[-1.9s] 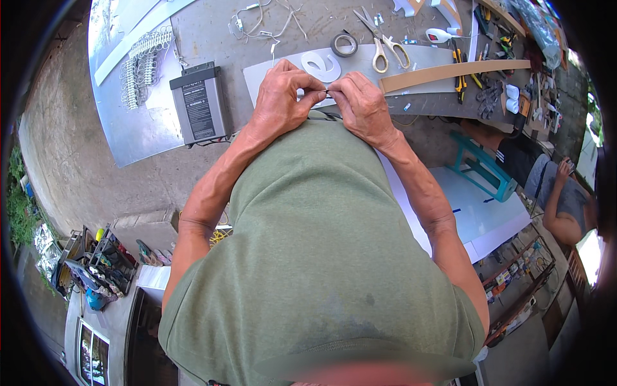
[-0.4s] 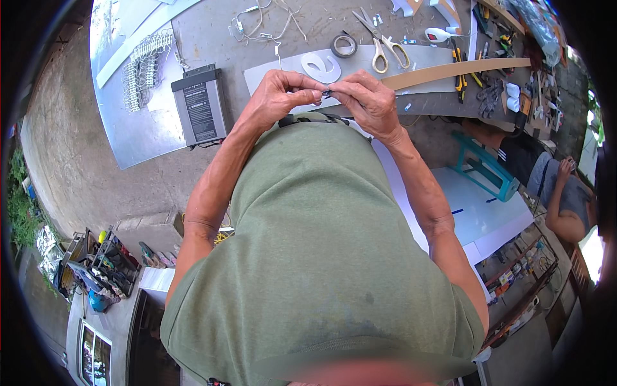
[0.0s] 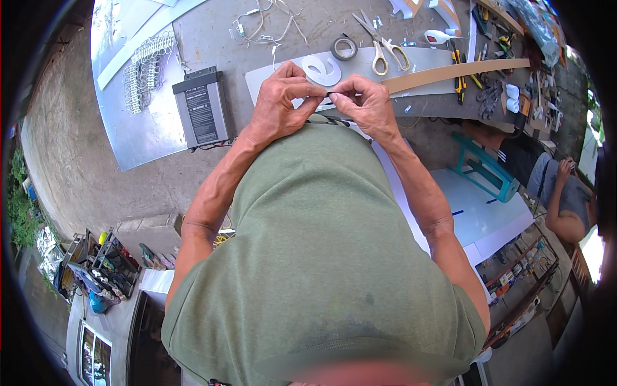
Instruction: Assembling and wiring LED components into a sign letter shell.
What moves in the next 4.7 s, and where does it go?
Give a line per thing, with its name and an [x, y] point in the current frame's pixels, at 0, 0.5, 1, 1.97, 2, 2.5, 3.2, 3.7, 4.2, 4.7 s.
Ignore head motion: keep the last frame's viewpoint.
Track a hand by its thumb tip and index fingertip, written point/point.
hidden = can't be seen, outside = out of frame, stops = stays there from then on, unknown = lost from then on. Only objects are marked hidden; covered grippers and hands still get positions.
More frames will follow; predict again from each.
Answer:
left hand: [320, 101]/[326, 92] [326, 100]/[324, 96] [327, 99]/[324, 96] [328, 102]/[328, 91] [328, 103]/[328, 91] [318, 98]/[323, 98] [318, 106]/[323, 105] [332, 109]/[332, 92] [331, 108]/[330, 96] [324, 101]/[323, 93]

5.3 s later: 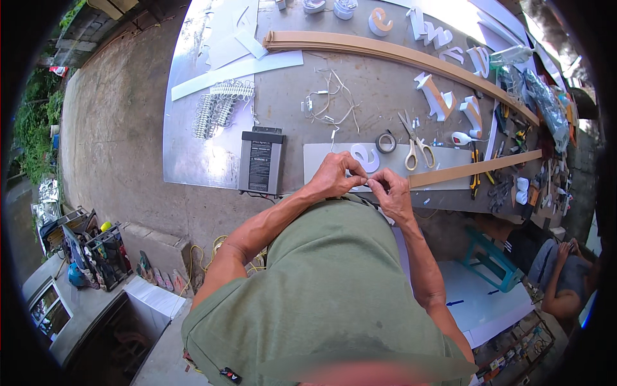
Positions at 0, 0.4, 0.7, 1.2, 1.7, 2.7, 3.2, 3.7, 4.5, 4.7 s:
thin wire with black-taped splice: [367, 180] [384, 173] [382, 164] [382, 164] hidden hidden hidden hidden hidden hidden
white letter r shell: [281, 4] [281, 4] [281, 4] [293, 43] [314, 117] [308, 128] [308, 128] [312, 126] [323, 134] [327, 136]
flat letter r backing with LEDs: hidden hidden hidden hidden [325, 115] [322, 120] [343, 107] [359, 113] [354, 122] [347, 124]
left hand: [363, 182]/[365, 175] [308, 52]/[301, 49] [286, 8]/[270, 12] [264, 10]/[257, 18] [316, 134]/[310, 127] [314, 141]/[306, 138] [312, 140]/[304, 131] [317, 139]/[308, 106] [337, 145]/[324, 114] [341, 147]/[330, 117]
right hand: [370, 182]/[374, 182] [388, 173]/[389, 171] [397, 174]/[398, 168] [403, 156]/[401, 148] [350, 147]/[347, 142] [324, 125]/[327, 112] [356, 109]/[355, 101] [372, 112]/[369, 103] [355, 128]/[360, 121] [345, 133]/[352, 127]

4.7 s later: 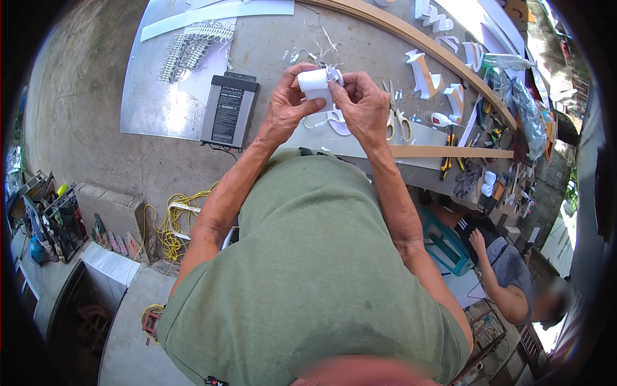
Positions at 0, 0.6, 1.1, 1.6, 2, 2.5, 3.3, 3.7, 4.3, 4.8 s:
white letter r shell: [314, 85] [306, 84] [306, 86] [306, 90] [309, 92] [308, 93] [317, 114] [326, 127] [321, 106] [327, 117]
flat letter r backing with LEDs: [334, 79] [324, 86] [327, 86] [326, 92] [326, 96] [324, 101] [332, 130] [340, 148] [329, 128] [343, 130]
left hand: [324, 102]/[316, 69] [318, 101]/[313, 68] [319, 104]/[314, 69] [320, 108]/[315, 74] [328, 119]/[321, 72] [335, 125]/[320, 73] [323, 147]/[338, 98] [325, 160]/[351, 114] [326, 140]/[340, 94] [343, 148]/[348, 98]
right hand: [330, 88]/[338, 83] [326, 102]/[328, 81] [327, 103]/[334, 82] [325, 112]/[331, 90] [326, 116]/[334, 93] [329, 118]/[336, 99] [351, 118]/[354, 99] [352, 133]/[357, 116] [341, 132]/[346, 107] [345, 136]/[363, 115]

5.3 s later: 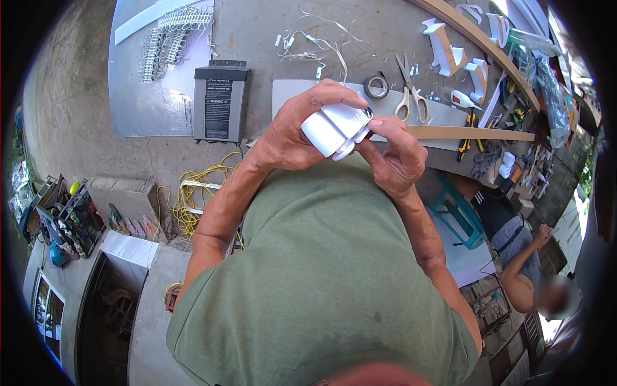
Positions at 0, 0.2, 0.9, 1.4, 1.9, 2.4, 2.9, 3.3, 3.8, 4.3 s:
white letter r shell: [334, 127] [335, 127] [341, 96] [339, 101] [340, 113] [336, 113] [340, 115] [342, 115] [342, 119] [348, 121]
flat letter r backing with LEDs: [352, 143] [351, 144] [360, 105] [356, 106] [357, 117] [354, 117] [357, 119] [358, 119] [356, 125] [358, 133]
left hand: [340, 146]/[359, 104] [349, 155]/[360, 104] [352, 117]/[353, 76] [352, 123]/[352, 90] [350, 126]/[354, 93] [348, 119]/[350, 94] [352, 114]/[352, 100] [351, 107]/[355, 109] [351, 112]/[355, 112] [350, 165]/[359, 111]
right hand: [353, 143]/[373, 123] [354, 142]/[373, 123] [352, 122]/[365, 87] [352, 119]/[360, 90] [359, 116]/[359, 96] [357, 109]/[359, 96] [363, 108]/[360, 95] [366, 114]/[367, 93] [366, 119]/[371, 102] [362, 133]/[374, 115]

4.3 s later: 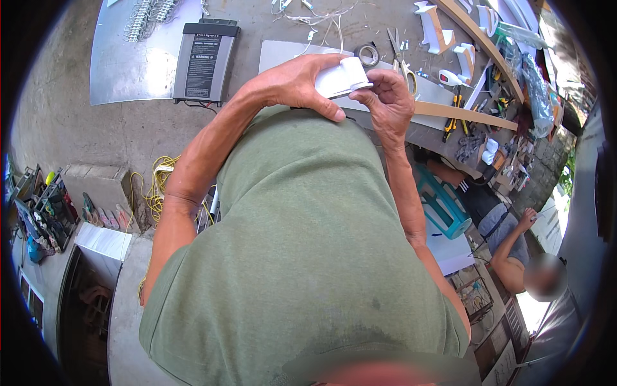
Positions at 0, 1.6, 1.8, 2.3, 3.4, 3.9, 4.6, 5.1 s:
white letter r shell: [340, 77] [378, 61] [372, 65] [364, 70] [345, 73] [344, 72] [386, 68] [357, 71]
flat letter r backing with LEDs: [351, 90] [375, 73] [369, 72] [361, 76] [351, 93] [348, 82] [401, 80] [368, 85]
left hand: [343, 119]/[350, 72] [349, 83]/[370, 39] [341, 78]/[365, 48] [337, 78]/[359, 54] [326, 63]/[345, 47] [333, 76]/[346, 49] [357, 116]/[385, 101] [354, 92]/[370, 39]
right hand: [354, 90]/[368, 73] [395, 79]/[408, 50] [400, 73]/[398, 49] [403, 75]/[388, 53] [365, 99]/[365, 69] [363, 92]/[374, 61] [399, 86]/[386, 62] [364, 94]/[372, 62]

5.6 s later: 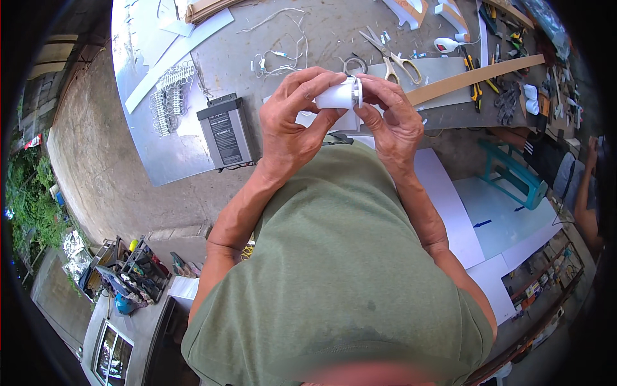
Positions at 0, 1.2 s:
flat letter r backing with LEDs: [357, 98] [354, 81]
right hand: [352, 110]/[362, 80] [358, 99]/[356, 77]

